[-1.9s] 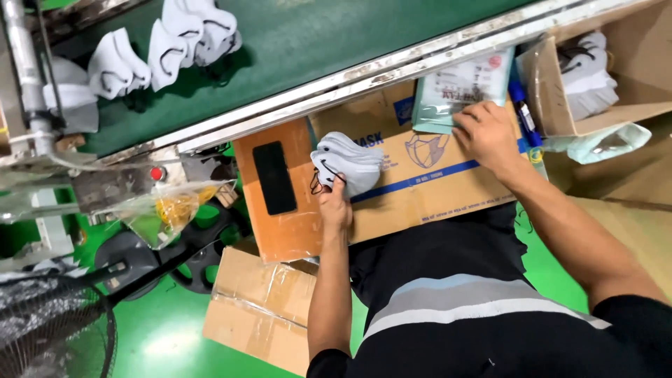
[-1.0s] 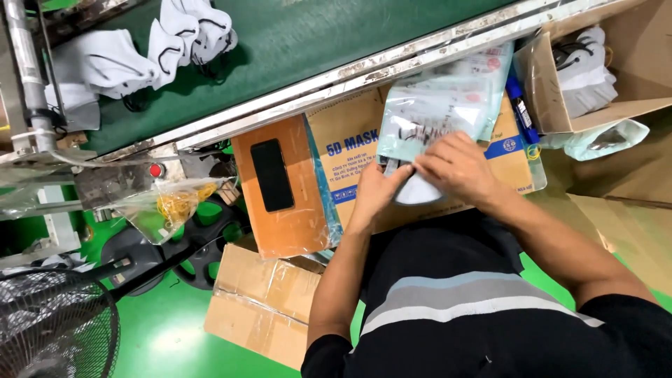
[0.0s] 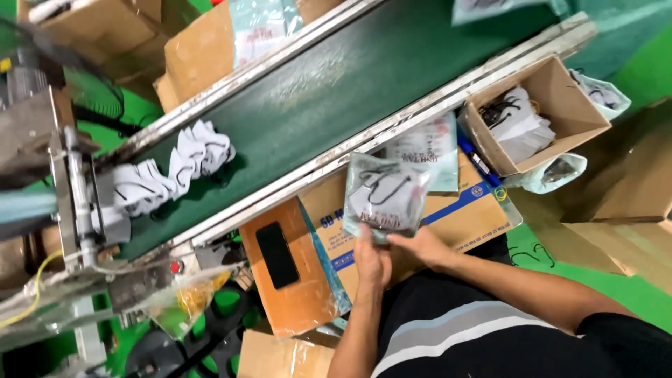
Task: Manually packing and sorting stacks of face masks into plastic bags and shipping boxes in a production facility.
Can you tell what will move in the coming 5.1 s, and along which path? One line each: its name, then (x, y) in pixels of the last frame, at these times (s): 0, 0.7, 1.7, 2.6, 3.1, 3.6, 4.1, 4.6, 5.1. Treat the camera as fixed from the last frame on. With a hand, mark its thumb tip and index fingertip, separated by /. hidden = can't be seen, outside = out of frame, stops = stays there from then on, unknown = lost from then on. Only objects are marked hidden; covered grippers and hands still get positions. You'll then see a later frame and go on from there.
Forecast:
stack of white face masks: (385, 196) (401, 242) (404, 249) (411, 244) (410, 225) hidden hidden hidden hidden
light teal printed plastic bag: (385, 196) (395, 237) (400, 243) (407, 239) (403, 218) hidden hidden hidden hidden
stack of white face masks: hidden hidden hidden (164, 176) (164, 176) (164, 176) (173, 145) (188, 147) (374, 230)
left hand: (347, 223)/(364, 208) (379, 237)/(355, 216) (388, 243)/(387, 237) (386, 244)/(385, 238) (379, 233)/(365, 243) (232, 188)/(215, 175) (188, 169)/(183, 144) (214, 151)/(215, 147) (378, 229)/(381, 216)
right hand: (390, 239)/(386, 229) (407, 228)/(401, 215) (402, 240)/(401, 233) (416, 227)/(412, 223) (411, 193)/(409, 188) unknown

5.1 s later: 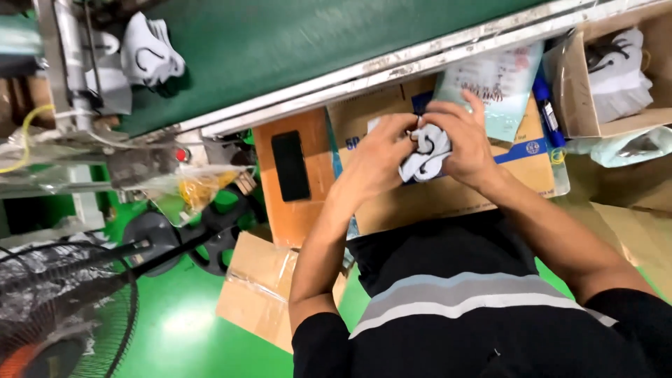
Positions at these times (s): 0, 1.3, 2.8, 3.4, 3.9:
stack of white face masks: (422, 152) (397, 161) (439, 141) (435, 162) (443, 155)
light teal printed plastic bag: (491, 86) (491, 86) (488, 83) (442, 113) (480, 86)
left hand: (406, 160)/(415, 146) (393, 174)/(374, 131) (409, 146)/(391, 121) (415, 159)/(407, 147) (416, 165)/(406, 150)
right hand: (426, 149)/(434, 116) (410, 180)/(417, 122) (464, 135)/(463, 129) (434, 158)/(440, 148) (455, 140)/(453, 122)

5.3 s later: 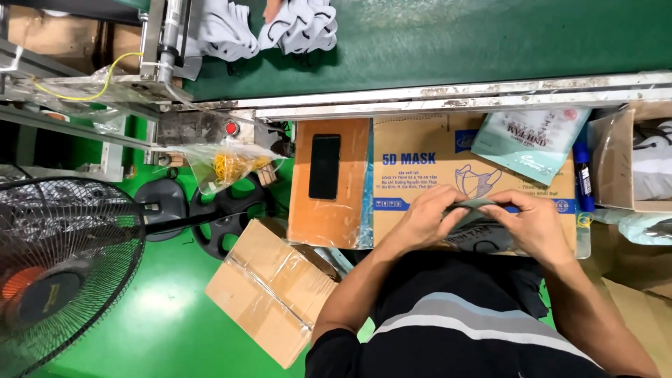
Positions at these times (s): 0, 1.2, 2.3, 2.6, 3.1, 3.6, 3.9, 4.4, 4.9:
stack of white face masks: (224, 31) (224, 31) outside (299, 1) (508, 157) (475, 144) (477, 136) (506, 141) (504, 154)
left hand: (464, 215)/(465, 205) (452, 210)/(453, 203) (338, 40)/outside (318, 14)/(316, 4) (457, 192)/(480, 169) (434, 188)/(420, 141) (429, 177)/(426, 153) (434, 170)/(422, 140) (441, 171)/(421, 152)
right hand: (486, 210)/(486, 201) (490, 206)/(485, 199) (470, 189)/(476, 175) (471, 190)/(474, 177) (473, 175)/(482, 154) (439, 187)/(466, 133) (465, 181)/(485, 144) (507, 164)/(509, 157) (499, 173)/(501, 166)

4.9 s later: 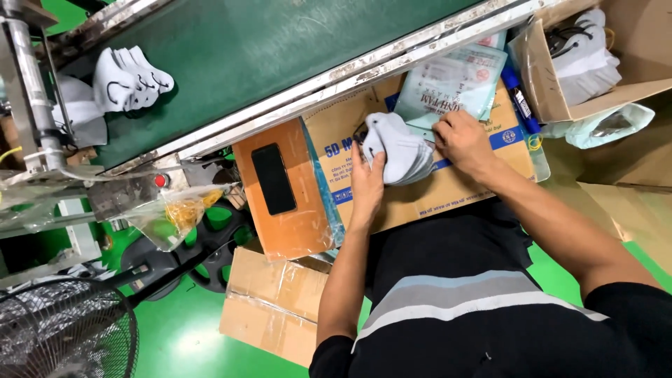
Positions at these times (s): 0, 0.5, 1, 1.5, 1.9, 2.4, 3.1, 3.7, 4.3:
stack of white face masks: (399, 149) (419, 159) (407, 175) (425, 153) (416, 149) (429, 215) (419, 220) (424, 217) (427, 205)
light teal printed plastic bag: (448, 92) (427, 108) (399, 133) (426, 115) (412, 146) (427, 199) (417, 208) (424, 206) (424, 197)
left hand: (383, 154)/(359, 139) (404, 161)/(407, 157) (394, 174)/(391, 163) (412, 173)/(414, 171) (369, 164)/(376, 154) (412, 196)/(410, 182) (400, 199)/(400, 186) (399, 195)/(398, 186) (390, 200)/(388, 194)
right hand: (437, 135)/(436, 129) (437, 142)/(435, 132) (423, 165)/(451, 133) (426, 152)/(424, 137) (404, 204)/(397, 193) (425, 169)/(422, 159) (422, 184)/(417, 176) (421, 181)/(416, 171) (429, 172)/(422, 167)

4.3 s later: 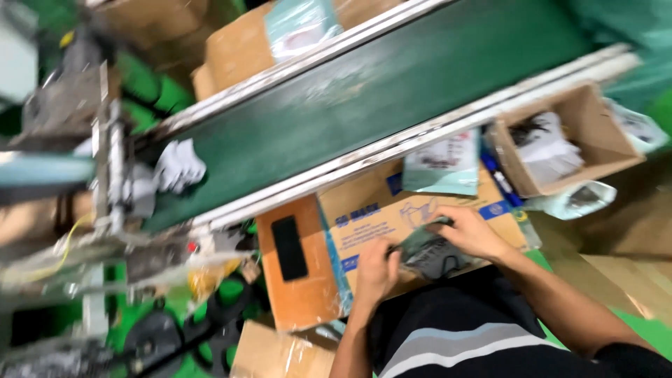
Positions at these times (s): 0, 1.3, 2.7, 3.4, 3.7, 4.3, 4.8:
stack of white face masks: (180, 165) (180, 165) (180, 165) (310, 149) (401, 227) (386, 218) (378, 212)
light teal printed plastic bag: (442, 162) (442, 162) (442, 162) (442, 162) (442, 162) (442, 162) (424, 158)
left hand: (403, 253)/(401, 247) (357, 236)/(353, 249) (315, 189)/(291, 181) (322, 164)/(327, 152) (403, 243)/(410, 221) (385, 236)/(373, 214) (373, 225)/(371, 219)
right hand: (437, 230)/(430, 226) (396, 247)/(396, 243) (397, 239)/(397, 236) (402, 230)/(405, 216) (412, 231)/(405, 209) (400, 237)/(399, 188) (440, 190)/(436, 185)

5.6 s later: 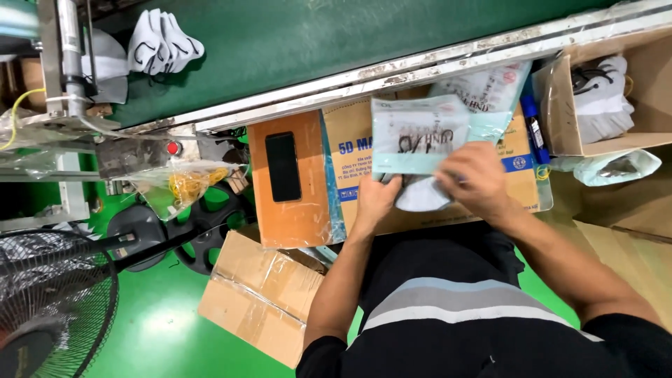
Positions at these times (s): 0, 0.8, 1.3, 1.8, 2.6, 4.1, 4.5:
stack of white face masks: (422, 173) (450, 138) (438, 201) (442, 221) (443, 220) hidden hidden
light teal printed plastic bag: (418, 134) (440, 139) (424, 197) (431, 221) (433, 219) hidden hidden
left hand: (401, 174)/(399, 168) (394, 171)/(415, 167) (418, 192)/(420, 180) (420, 200)/(420, 191) (421, 197)/(420, 189) (510, 314)/(542, 294) (554, 373)/outside
right hand: (437, 172)/(450, 159) (434, 176)/(432, 160) (451, 184)/(459, 156) (442, 194)/(439, 182) (448, 185)/(444, 178) outside (507, 49)/(502, 25)

